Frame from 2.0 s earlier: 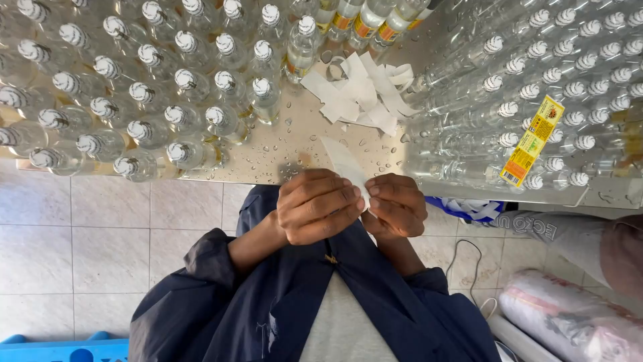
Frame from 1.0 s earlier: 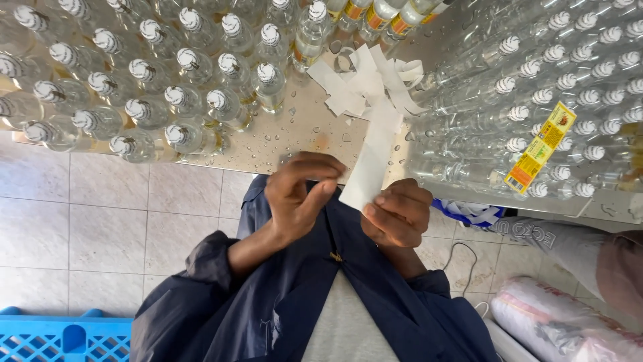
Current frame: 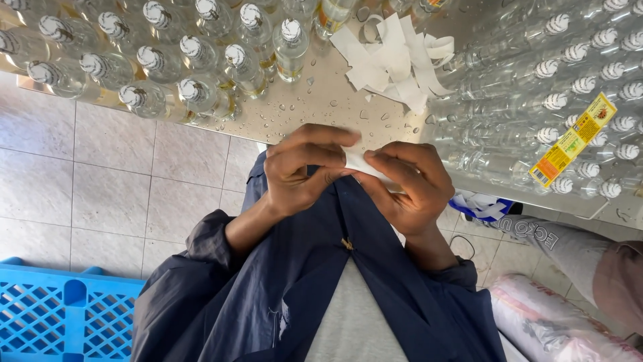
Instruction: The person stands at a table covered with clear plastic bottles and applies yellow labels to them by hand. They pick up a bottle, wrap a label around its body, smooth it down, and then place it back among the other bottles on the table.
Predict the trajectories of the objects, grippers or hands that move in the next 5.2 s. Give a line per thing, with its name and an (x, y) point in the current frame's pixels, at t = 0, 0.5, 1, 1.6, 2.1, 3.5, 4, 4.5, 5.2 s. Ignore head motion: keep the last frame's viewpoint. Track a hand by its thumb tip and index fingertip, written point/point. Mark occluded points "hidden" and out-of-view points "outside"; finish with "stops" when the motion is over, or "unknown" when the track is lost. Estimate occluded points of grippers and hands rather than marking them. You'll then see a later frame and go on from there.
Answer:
yellow label: (362, 164) (359, 175) (367, 149) (358, 150) (403, 133) (389, 166) (381, 153) (374, 146) (370, 119)
left hand: (353, 168)/(348, 160) (351, 177)/(344, 168) (300, 124)/(294, 122) (292, 115)/(276, 114) (367, 163)/(378, 149) (369, 161)/(376, 154) (368, 154)/(373, 142) (372, 149)/(367, 134) (372, 153)/(370, 145)
right hand: (359, 167)/(370, 153) (359, 174)/(363, 168) (411, 164)/(423, 151) (451, 177)/(433, 149) (409, 158)/(416, 176) (375, 167)/(390, 145) (381, 156)/(383, 139) (378, 153)/(374, 139) (384, 138)/(382, 132)

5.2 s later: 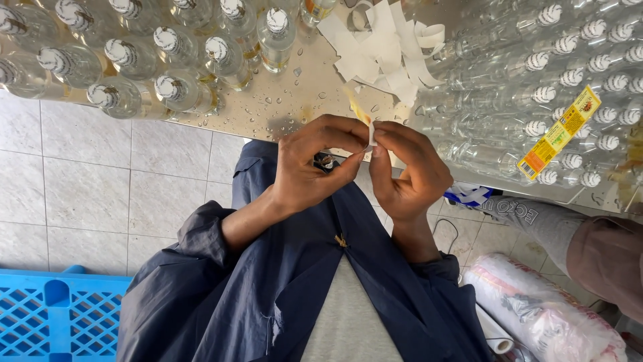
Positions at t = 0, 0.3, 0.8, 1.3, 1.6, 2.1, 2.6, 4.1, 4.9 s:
yellow label: (364, 121) (364, 132) (339, 126) (343, 128) (304, 119) (317, 125) (327, 102) (362, 127) (364, 215)
white backing paper strip: hidden hidden (350, 141) (403, 75) (411, 51) hidden hidden hidden hidden
left hand: (365, 156)/(364, 149) (358, 154)/(353, 135) (345, 154)/(340, 148) (306, 150)/(301, 150) (286, 147)/(280, 150) (317, 142)/(315, 141) (334, 147)/(333, 139) (345, 181)/(347, 179) (334, 220)/(376, 193)
right hand: (378, 140)/(376, 134) (369, 134)/(371, 134) (365, 142)/(361, 143) (427, 61)/(427, 68) (439, 61)/(445, 56) (331, 154)/(336, 136) (344, 143)/(342, 138) (378, 105)/(349, 91) (412, 146)/(416, 118)

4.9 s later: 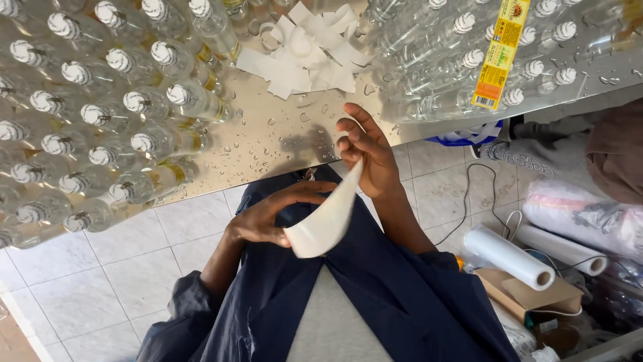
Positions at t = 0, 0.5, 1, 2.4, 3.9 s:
yellow label: (330, 221) (313, 197) (316, 181) (454, 209) (299, 180)
clear plastic bottle: hidden hidden hidden (396, 134) (273, 140)
left hand: (290, 244)/(326, 200) (293, 207)/(302, 202) (322, 221)/(332, 212) (391, 162)/(387, 124) (258, 167)/(266, 123)
right hand: (353, 136)/(347, 107) (392, 119)/(383, 123) (314, 166)/(314, 160) (463, 208)/(464, 206) (294, 181)/(298, 166)

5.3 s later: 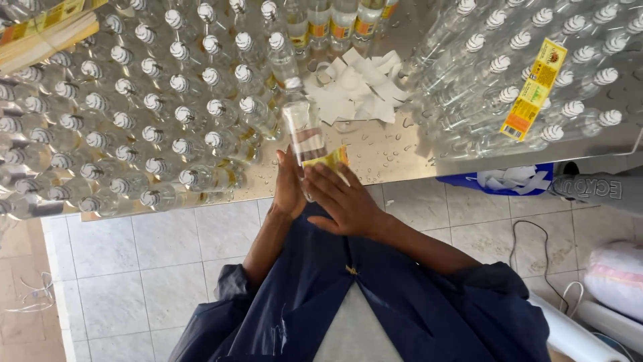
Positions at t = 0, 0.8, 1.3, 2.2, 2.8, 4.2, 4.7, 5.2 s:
yellow label: (327, 160) (337, 170) (329, 167) (339, 179) (345, 181) (350, 179) (355, 180) (358, 177)
clear plastic bottle: (304, 136) (309, 139) (294, 146) (278, 152) (292, 150) (293, 152) (302, 153) (308, 153)
left hand: (278, 151)/(304, 131) (314, 181)/(307, 135) (299, 194)/(294, 142) (309, 193)/(276, 158) (320, 184)/(281, 155) (315, 186)/(288, 153) (301, 172)/(292, 151) (330, 198)/(310, 156)
right hand: (306, 222)/(302, 184) (365, 145)/(361, 148) (363, 154)/(364, 142) (379, 174)/(383, 170) (379, 183)/(380, 178) (396, 173)/(399, 167) (402, 171)/(407, 165) (404, 162)/(406, 158)

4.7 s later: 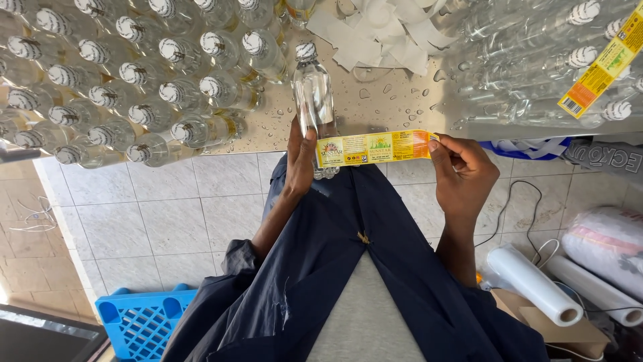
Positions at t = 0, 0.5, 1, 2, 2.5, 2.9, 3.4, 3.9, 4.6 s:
yellow label: (376, 148) (379, 144) (383, 140) (359, 132) (359, 133) (369, 136) (382, 140) (357, 194) (330, 161)
clear plastic bottle: (315, 109) (323, 108) (330, 104) (337, 88) (369, 84) (390, 51) (394, 102) (371, 139) (315, 143)
left hand: (313, 133)/(302, 103) (344, 164)/(324, 112) (328, 131)/(321, 97) (355, 121)/(311, 87) (368, 128)/(345, 84) (441, 31)/outside (444, 72)/(433, 4) (393, 75)/outside (301, 114)/(286, 80)
right hand: (432, 142)/(439, 136) (435, 131)/(439, 126) (428, 124)/(433, 120) (334, 168)/(361, 116) (366, 126)/(381, 89) (358, 123)/(395, 87) (353, 138)/(378, 106) (382, 193)/(344, 145) (335, 131)/(324, 153)

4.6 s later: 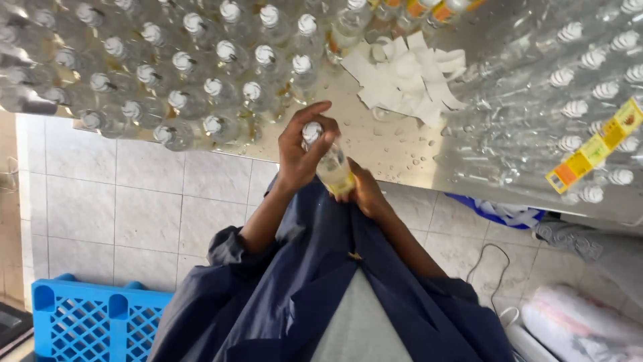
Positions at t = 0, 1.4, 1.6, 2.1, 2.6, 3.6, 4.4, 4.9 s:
yellow label: (595, 147) (519, 168) (490, 177) (465, 190) (423, 182) (345, 165) (375, 174) (347, 182)
left hand: (331, 134)/(325, 102) (506, 158)/(505, 132) (479, 158)/(479, 148) (452, 175)/(458, 175) (411, 172)/(418, 173) (349, 150)/(352, 149) (372, 153)/(379, 145) (367, 151)/(374, 146)
right hand: (347, 157)/(331, 176) (475, 198)/(473, 205) (472, 196)/(474, 185) (464, 170)/(474, 165) (418, 172)/(417, 177) (351, 166)/(349, 166) (391, 155)/(388, 160) (393, 173)/(401, 172)

